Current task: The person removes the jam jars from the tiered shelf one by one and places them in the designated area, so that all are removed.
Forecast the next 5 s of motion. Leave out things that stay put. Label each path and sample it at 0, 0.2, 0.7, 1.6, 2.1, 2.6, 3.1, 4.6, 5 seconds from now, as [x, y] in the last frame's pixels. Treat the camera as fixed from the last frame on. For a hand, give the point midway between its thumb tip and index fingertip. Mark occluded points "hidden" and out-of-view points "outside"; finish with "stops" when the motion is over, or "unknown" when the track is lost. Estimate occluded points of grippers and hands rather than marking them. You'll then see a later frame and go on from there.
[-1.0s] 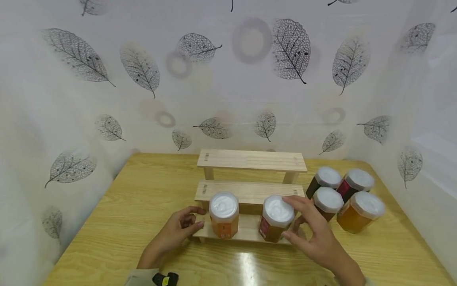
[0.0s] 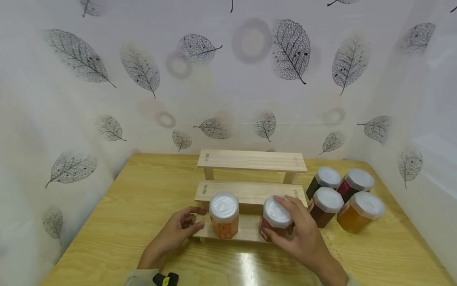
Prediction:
brown jam jar with red label: [276, 218] [279, 219] [298, 221] [336, 224] [365, 227] [374, 233] [373, 238] stops
right hand: [271, 215] [273, 217] [294, 219] [335, 218] [366, 222] [373, 228] [373, 232] [388, 225] [364, 216]

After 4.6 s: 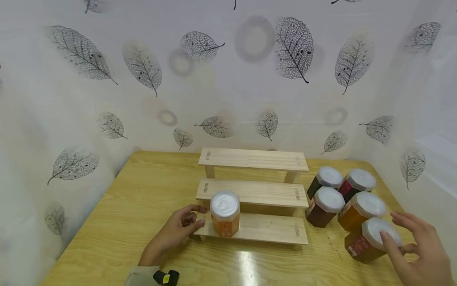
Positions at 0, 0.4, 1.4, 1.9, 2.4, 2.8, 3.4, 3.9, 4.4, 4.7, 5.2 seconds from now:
orange jam jar with orange label: [225, 214] [225, 214] [225, 214] [225, 214] [226, 213] [227, 214] [246, 215] [271, 215] [297, 219] [314, 218] [336, 222]
right hand: [390, 225] [366, 216] [262, 211] [234, 212] [220, 210] [223, 212] [241, 211] [268, 212] [295, 216] [312, 214] [338, 217]

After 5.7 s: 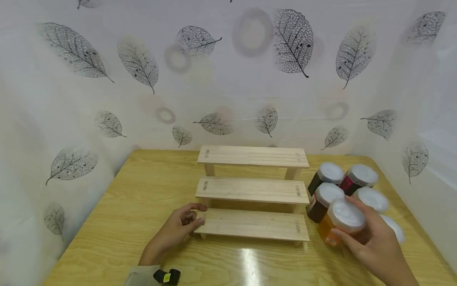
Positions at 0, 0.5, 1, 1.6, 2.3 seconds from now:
orange jam jar with orange label: [341, 223] [336, 226] stops
right hand: [341, 217] [336, 220] stops

